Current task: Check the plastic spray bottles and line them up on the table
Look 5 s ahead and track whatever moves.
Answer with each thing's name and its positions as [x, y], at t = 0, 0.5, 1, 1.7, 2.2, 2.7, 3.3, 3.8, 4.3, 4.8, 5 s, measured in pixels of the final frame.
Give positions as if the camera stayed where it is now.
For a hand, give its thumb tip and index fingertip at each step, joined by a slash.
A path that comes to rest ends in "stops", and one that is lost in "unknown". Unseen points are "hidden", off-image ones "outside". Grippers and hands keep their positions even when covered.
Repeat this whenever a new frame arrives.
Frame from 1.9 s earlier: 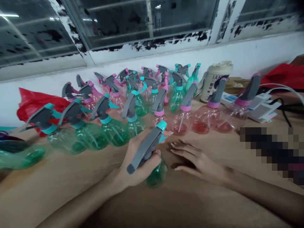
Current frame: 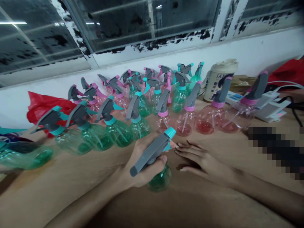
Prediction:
left hand: [163, 157]/[171, 153] [164, 156]/[170, 152] [164, 155]/[166, 154] [164, 155]/[171, 155] [163, 154]/[163, 157] [162, 154]/[163, 157] [163, 154]/[172, 150] [164, 152]/[173, 138] [164, 153]/[173, 139] [163, 151]/[171, 143] [164, 150]/[169, 146]

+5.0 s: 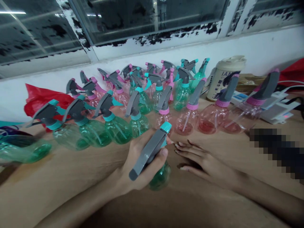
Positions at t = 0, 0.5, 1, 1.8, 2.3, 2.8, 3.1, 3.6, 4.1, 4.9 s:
green spray bottle with grey and teal trigger: [156, 166] [156, 164] [156, 165] [157, 166] [158, 163] [160, 165] [156, 167] [64, 194] [29, 169] [46, 146]
green spray bottle with grey and teal trigger: [66, 131] [66, 131] [66, 131] [66, 131] [66, 131] [66, 131] [66, 131] [66, 131] [66, 131] [65, 141]
left hand: [164, 150]/[169, 145] [163, 150]/[171, 143] [162, 152]/[172, 143] [166, 150]/[171, 147] [176, 155]/[175, 130] [178, 167]/[163, 125] [164, 166]/[160, 150] [59, 198]/[66, 175] [18, 165]/[22, 162] [38, 142]/[38, 136]
right hand: [184, 169]/[175, 152] [184, 169]/[175, 152] [184, 169]/[175, 152] [184, 169]/[175, 152] [185, 169]/[175, 152] [184, 169]/[175, 152] [184, 169]/[175, 153] [168, 181]/[162, 162] [51, 174]/[65, 146] [39, 150]/[68, 122]

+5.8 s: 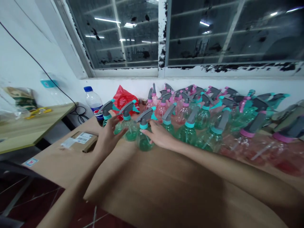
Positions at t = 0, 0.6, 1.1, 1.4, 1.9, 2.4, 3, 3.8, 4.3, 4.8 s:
green spray bottle with grey and teal trigger: [145, 133] [176, 172] [250, 192] [271, 182] [285, 181] [283, 180] [282, 178] [281, 176] [278, 175] [276, 171]
right hand: [142, 131]/[144, 125] [180, 171]/[175, 163] [262, 201]/[244, 180] [283, 193]/[267, 180] [274, 192]/[260, 169] [272, 191]/[258, 170] [273, 189]/[259, 171] [275, 190]/[263, 167] [277, 190]/[264, 167] [279, 191]/[267, 168]

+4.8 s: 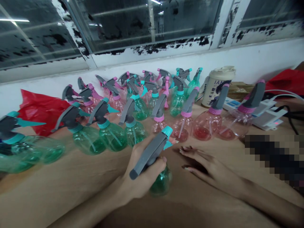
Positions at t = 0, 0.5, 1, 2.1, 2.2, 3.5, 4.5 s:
left hand: [161, 156]/[166, 156] [162, 161]/[171, 157] [164, 153]/[162, 160] [163, 152]/[170, 151] [162, 152]/[168, 153] [165, 153]/[169, 154] [168, 154]/[167, 150]

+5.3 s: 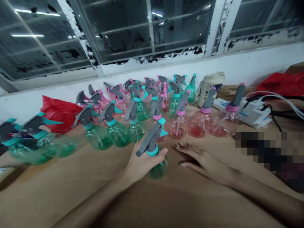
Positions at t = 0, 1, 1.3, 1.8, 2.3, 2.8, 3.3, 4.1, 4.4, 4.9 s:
green spray bottle with grey and teal trigger: hidden [92, 180] [63, 170] [75, 151] [83, 141] [78, 140] [76, 136] stops
green spray bottle with grey and teal trigger: [95, 132] [95, 132] [95, 132] [95, 132] [97, 139] [96, 138] [86, 156] [142, 176] [146, 166] [142, 154]
right hand: [184, 164]/[176, 148] [162, 159]/[160, 151] [108, 161]/[112, 152] [88, 147]/[99, 129] [85, 141]/[101, 128] [86, 141]/[100, 128] [77, 164]/[93, 147] [136, 195]/[142, 164] [167, 172]/[163, 154] [173, 163]/[166, 154]

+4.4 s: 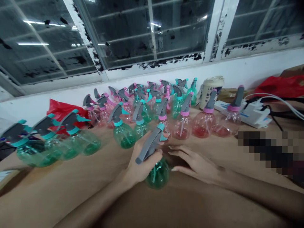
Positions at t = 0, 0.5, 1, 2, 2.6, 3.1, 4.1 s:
green spray bottle with grey and teal trigger: [155, 163] [151, 148] [149, 147] [152, 147] stops
left hand: [160, 149]/[164, 141] [155, 141]/[158, 139] [154, 141]/[155, 140] [160, 142]/[164, 133] [158, 140]/[159, 138] [158, 139]/[161, 137] [157, 144]/[161, 135]
right hand: [174, 171]/[169, 154] [179, 163]/[171, 154] [179, 163]/[172, 155] [181, 162]/[174, 153] stops

